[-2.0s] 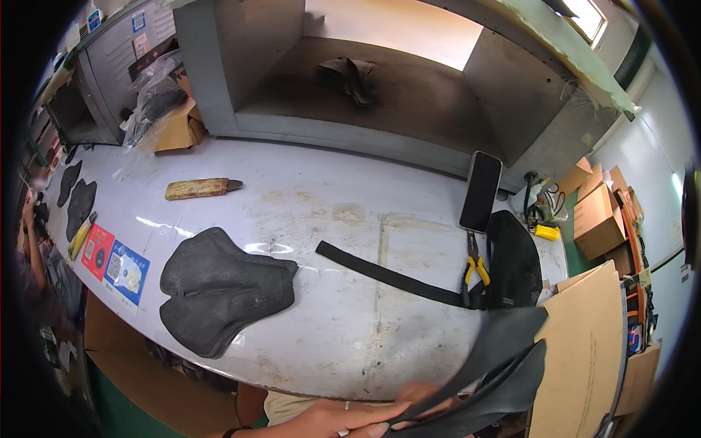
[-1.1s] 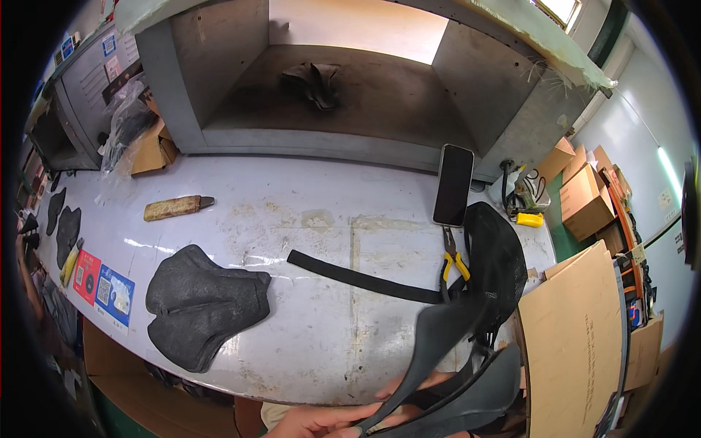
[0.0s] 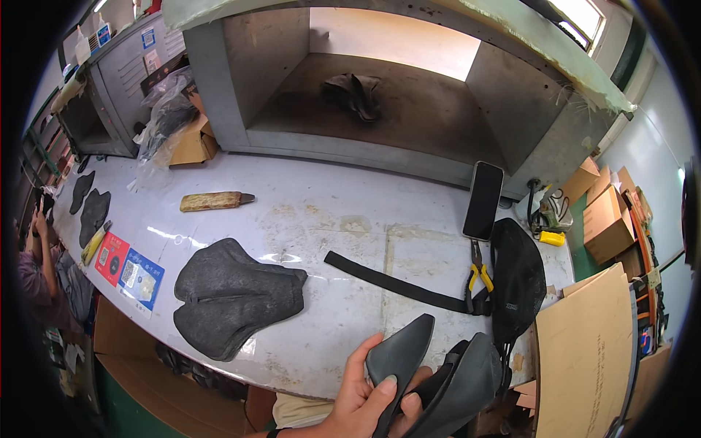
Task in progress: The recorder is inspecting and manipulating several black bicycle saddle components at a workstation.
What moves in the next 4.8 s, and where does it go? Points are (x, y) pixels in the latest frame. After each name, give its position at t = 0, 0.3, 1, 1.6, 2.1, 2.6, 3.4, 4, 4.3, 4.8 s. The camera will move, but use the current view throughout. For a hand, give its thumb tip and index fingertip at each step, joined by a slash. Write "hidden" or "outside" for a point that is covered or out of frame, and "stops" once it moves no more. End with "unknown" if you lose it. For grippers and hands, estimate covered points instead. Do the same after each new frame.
black split saddle cover: (436, 378) (432, 378) (416, 406) (398, 423) (403, 430) (378, 378) (410, 396) (399, 400) (405, 401) (410, 406)
left hand: (399, 382)/(381, 335) (391, 385)/(366, 338) (383, 417)/(398, 368) (390, 418)/(416, 394) (391, 437)/(407, 413) (362, 394)/(332, 325) outside/(305, 400) outside/(385, 354) (377, 430)/(401, 380) (386, 428)/(408, 393)
right hand: (422, 401)/(420, 389) (417, 401)/(419, 388) (412, 407)/(427, 401) (407, 436)/(409, 414) outside/(410, 413) (456, 389)/(428, 391) (475, 406)/(454, 361) (382, 417)/(380, 396) (415, 392)/(409, 380) (401, 390)/(407, 380)

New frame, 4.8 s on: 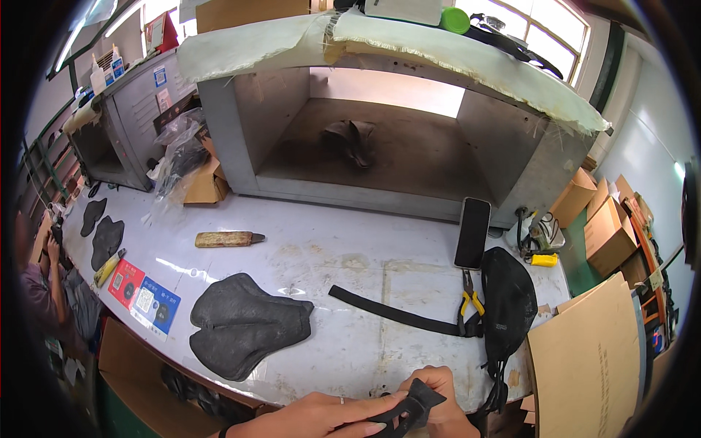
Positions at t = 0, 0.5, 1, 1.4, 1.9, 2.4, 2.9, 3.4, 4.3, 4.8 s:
black split saddle cover: (405, 414) (417, 405) (411, 397) (407, 397) (397, 408) (405, 414) (403, 412) (407, 403) (411, 406) (411, 400)
left hand: (382, 429)/(400, 398) (381, 423)/(404, 385) (377, 416)/(394, 384) (374, 415)/(394, 385) (356, 430)/(382, 399) (354, 435)/(383, 407) (368, 432)/(393, 396) (368, 424)/(383, 387) (378, 428)/(395, 404) (371, 424)/(382, 396)
right hand: (398, 403)/(404, 395) (416, 386)/(415, 378) (382, 417)/(375, 397) (401, 398)/(391, 394) (397, 412)/(390, 394) (388, 414)/(390, 406) (384, 404)/(387, 395) (385, 415)/(389, 389) (379, 418)/(372, 412) outside/(380, 423)

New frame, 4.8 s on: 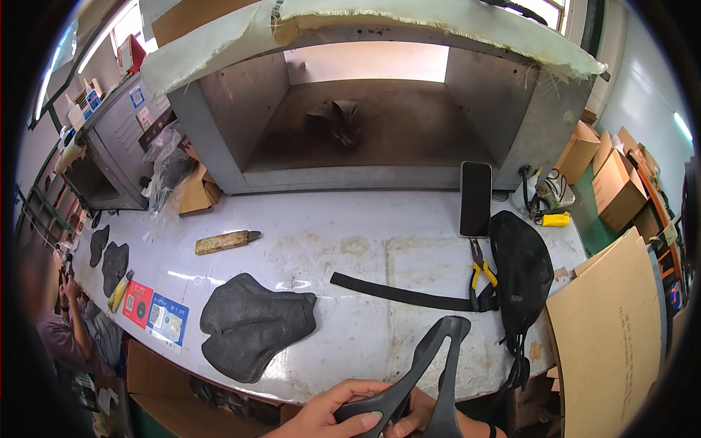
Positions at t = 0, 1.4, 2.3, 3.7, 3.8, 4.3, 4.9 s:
black split saddle cover: (422, 389) (407, 381) (392, 362) (352, 339) (357, 339) (386, 364) (327, 381)
left hand: (380, 419)/(390, 388) (385, 405)/(372, 366) (373, 389)/(342, 343) (350, 382)/(317, 349) (360, 380)/(326, 343) (363, 410)/(337, 365) (354, 403)/(347, 362)
right hand: (405, 434)/(393, 414) (401, 409)/(395, 394) (399, 402)/outside outside/(370, 406) (415, 428)/(425, 380) (415, 434)/(434, 420) (369, 399)/(373, 387)

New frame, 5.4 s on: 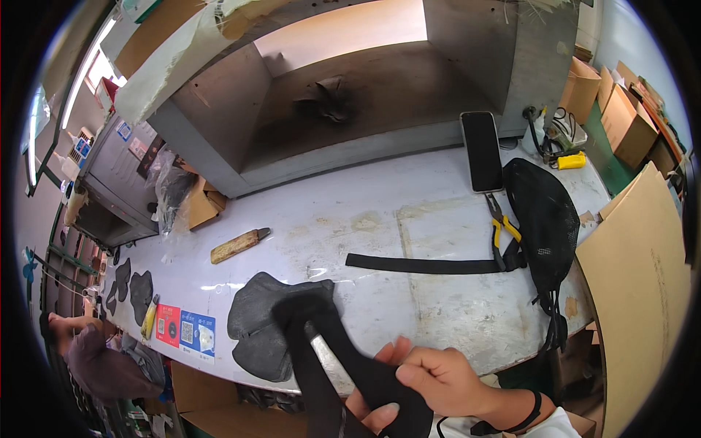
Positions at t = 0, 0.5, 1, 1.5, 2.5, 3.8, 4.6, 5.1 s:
black split saddle cover: (345, 378) (344, 378) (366, 364) (409, 378) (343, 394) (375, 401) (356, 392) (360, 367)
left hand: (382, 386)/(397, 353) (393, 385)/(389, 354) (380, 374)/(377, 344) (378, 369)/(377, 338) (348, 364)/(383, 346) (349, 379)/(386, 357) (349, 407)/(377, 377) (375, 427)/(399, 393)
right hand: (399, 371)/(402, 378) (393, 375)/(397, 378) (414, 383)/(404, 402) (423, 383)/(420, 371) (401, 377)/(422, 383) (407, 359)/(413, 366) (412, 399)/(416, 416) (405, 401)/(413, 398)

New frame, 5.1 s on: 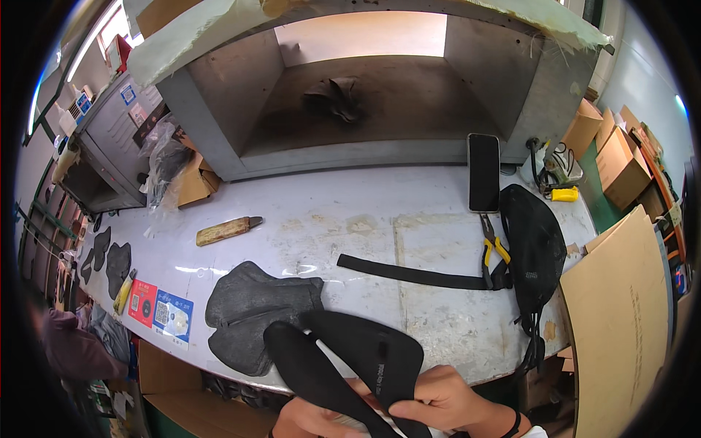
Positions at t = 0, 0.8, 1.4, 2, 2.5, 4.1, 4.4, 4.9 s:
black split saddle cover: (350, 370) (289, 346) (386, 407) (384, 403) (387, 403) (430, 95) stops
black split saddle cover: (333, 100) (333, 100) (333, 100) (333, 100) (333, 100) (317, 326) (355, 412) (376, 419)
left hand: (361, 432)/(388, 400) (346, 377)/(340, 346) (373, 374)/(370, 386) (387, 382)/(388, 368) (379, 378)/(391, 380) (255, 387)/(238, 374) (373, 415)/(372, 402) (386, 411)/(380, 406)
right hand: (394, 407)/(400, 405) (401, 400)/(418, 362) (388, 377)/(398, 346) (383, 379)/(400, 353) (398, 376)/(399, 380) (369, 330)/(390, 301) (355, 407)/(364, 400) (377, 382)/(376, 398)

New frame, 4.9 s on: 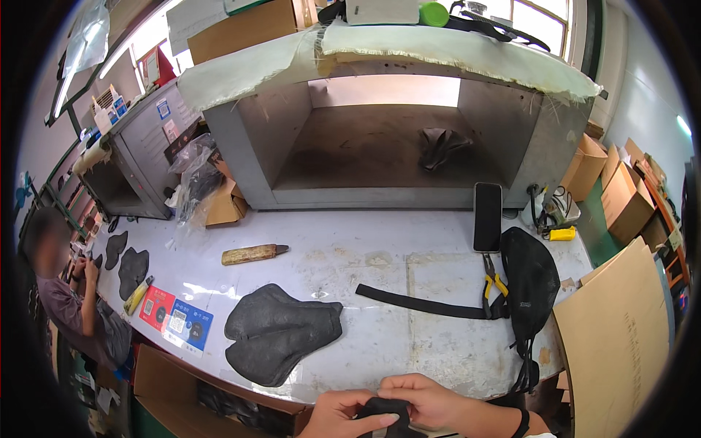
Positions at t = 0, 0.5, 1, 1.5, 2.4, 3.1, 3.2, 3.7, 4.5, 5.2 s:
black split saddle cover: (386, 420) (381, 416) (371, 406) (367, 409) (369, 415) (385, 417) (387, 413) (389, 409) (387, 387) (358, 384)
left hand: (395, 412)/(390, 409) (381, 408)/(380, 398) (363, 383)/(367, 374) (355, 379)/(358, 369) (329, 380)/(337, 371) (366, 384)/(369, 372) (363, 376)/(366, 371) (380, 379)/(383, 384) (397, 383)/(391, 395) (325, 351)/(333, 372)
right hand: (386, 392)/(384, 406) (388, 388)/(386, 400) (378, 391)/(379, 403) (370, 424)/(381, 435) outside (377, 398)/(376, 389) (375, 395)/(378, 372) (399, 397)/(388, 385) (404, 359)/(405, 342) (391, 402)/(366, 385)

